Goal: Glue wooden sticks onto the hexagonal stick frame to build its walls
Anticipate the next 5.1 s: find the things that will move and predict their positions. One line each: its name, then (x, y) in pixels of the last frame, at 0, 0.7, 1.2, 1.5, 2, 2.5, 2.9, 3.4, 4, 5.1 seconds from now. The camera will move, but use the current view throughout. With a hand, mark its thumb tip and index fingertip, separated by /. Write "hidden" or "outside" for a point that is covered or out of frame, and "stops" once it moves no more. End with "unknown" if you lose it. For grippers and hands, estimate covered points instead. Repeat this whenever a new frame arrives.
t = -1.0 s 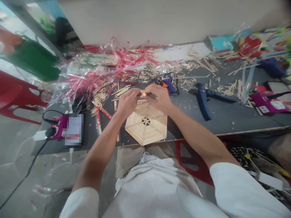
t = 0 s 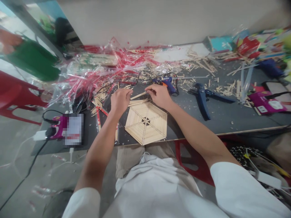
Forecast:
wooden stick piece: (138, 96) (139, 96) (143, 96) (141, 98) stops
thin wooden stick: hidden hidden hidden hidden hidden hidden hidden hidden (119, 87) (141, 96)
left hand: (131, 92)/(133, 93) (123, 87)/(124, 88) (128, 92)/(127, 92) (133, 94)/(133, 95) (137, 98)/(139, 100) (136, 98)/(137, 100) (124, 94)/(126, 95) (125, 97)/(127, 98) (122, 94)/(125, 93) (141, 97)/(143, 94)
right hand: (148, 91)/(144, 92) (150, 93)/(147, 90) (149, 87)/(153, 91) (143, 92)/(150, 94) (147, 90)/(151, 91) (173, 71)/(165, 71) (161, 74)/(161, 76) (158, 78)/(161, 81) (161, 81)/(157, 81) (141, 92)/(145, 92)

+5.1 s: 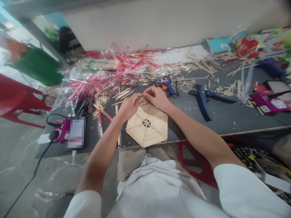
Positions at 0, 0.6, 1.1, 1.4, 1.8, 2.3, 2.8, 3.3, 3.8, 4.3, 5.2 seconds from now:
blue hot glue gun: (167, 84) (167, 84) (167, 84) (167, 84) (167, 84) (167, 84) (166, 84) (166, 83) (169, 76) (161, 77) (151, 85)
thin wooden stick: (141, 99) (146, 100) (146, 102) (146, 102) (143, 98) (139, 95) (138, 94) stops
left hand: (142, 100)/(143, 96) (147, 112)/(147, 88) (147, 114)/(149, 89) (148, 114)/(148, 89) (146, 110)/(144, 87) (144, 105)/(138, 85) (141, 104)/(137, 85) (141, 102)/(134, 83) stops
right hand: (141, 95)/(145, 95) (143, 92)/(147, 90) (143, 94)/(146, 91) (142, 95)/(145, 92) (143, 96)/(144, 95) (152, 88)/(153, 87) (162, 77)/(161, 80) (159, 87)/(171, 81) (162, 84)/(170, 79) (157, 85)/(161, 83) (154, 92)/(154, 89)

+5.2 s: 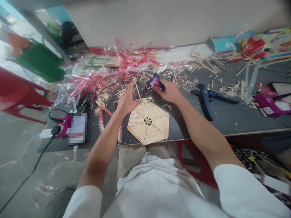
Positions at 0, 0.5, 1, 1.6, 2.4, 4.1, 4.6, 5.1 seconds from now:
blue hot glue gun: (155, 82) (155, 81) (156, 79) (158, 77) (160, 75) (163, 79) stops
thin wooden stick: (138, 91) (138, 91) (139, 91) (140, 91) (142, 92) hidden (124, 90) (126, 89)
right hand: (156, 90)/(156, 87) (156, 89)/(157, 86) (157, 87)/(157, 84) (157, 86)/(158, 82) (159, 85)/(159, 79) (162, 86)/(163, 81) (163, 86)/(163, 82) (159, 86)/(158, 83)

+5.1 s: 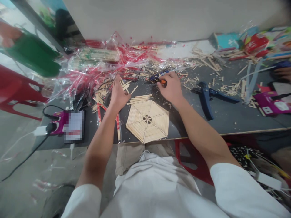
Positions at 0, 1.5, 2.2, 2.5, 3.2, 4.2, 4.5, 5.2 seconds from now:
thin wooden stick: (125, 85) (141, 88) (142, 88) (143, 89) (148, 92) stops
thin wooden stick: (134, 90) (149, 88) (147, 89) (145, 91) (149, 92) stops
left hand: (130, 94)/(121, 74) (146, 100)/(141, 75) (146, 101)/(142, 76) (147, 102)/(142, 75) (148, 101)/(143, 75) (147, 101)/(144, 76) (149, 101)/(144, 77) (153, 103)/(142, 73)
right hand: (159, 84)/(158, 80) (148, 86)/(150, 80) (146, 88)/(148, 82) (148, 87)/(145, 86) (149, 84)/(146, 84) (149, 85)/(150, 84) (148, 85)/(149, 83) (147, 90)/(144, 92)

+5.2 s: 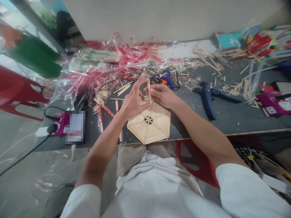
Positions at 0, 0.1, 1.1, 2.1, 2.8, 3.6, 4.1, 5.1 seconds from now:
left hand: (154, 103)/(143, 74) (154, 103)/(143, 74) (154, 105)/(144, 73) (153, 104)/(147, 78) stops
right hand: (148, 91)/(145, 92) (148, 91)/(145, 92) (147, 92)/(145, 94) (148, 91)/(146, 93) (147, 91)/(146, 93) (145, 97)/(147, 95) stops

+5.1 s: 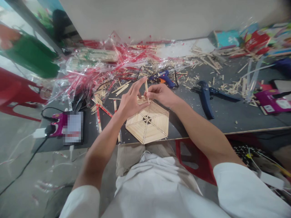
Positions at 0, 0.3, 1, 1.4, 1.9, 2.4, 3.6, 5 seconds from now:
blue hot glue gun: (165, 76) (165, 76) (163, 76) (162, 75) (162, 75) (166, 68) (155, 76) (155, 75)
thin wooden stick: (146, 91) (147, 91) (135, 85) (113, 73) (121, 77) (131, 83) stops
thin wooden stick: (148, 91) (148, 91) (136, 85) (113, 74) (122, 78) (132, 84) stops
left hand: (152, 104)/(146, 77) (152, 103)/(146, 78) (141, 96)/(131, 71) (103, 71)/(119, 71) (115, 78)/(123, 68) (128, 91)/(134, 76) (134, 92)/(133, 77) (134, 92)/(134, 77)
right hand: (143, 96)/(146, 97) (144, 95)/(145, 97) (159, 85)/(166, 77) (160, 82)/(163, 77) (159, 84)/(165, 77) (155, 78)/(164, 75) (151, 87)/(154, 83) (152, 86)/(155, 84)

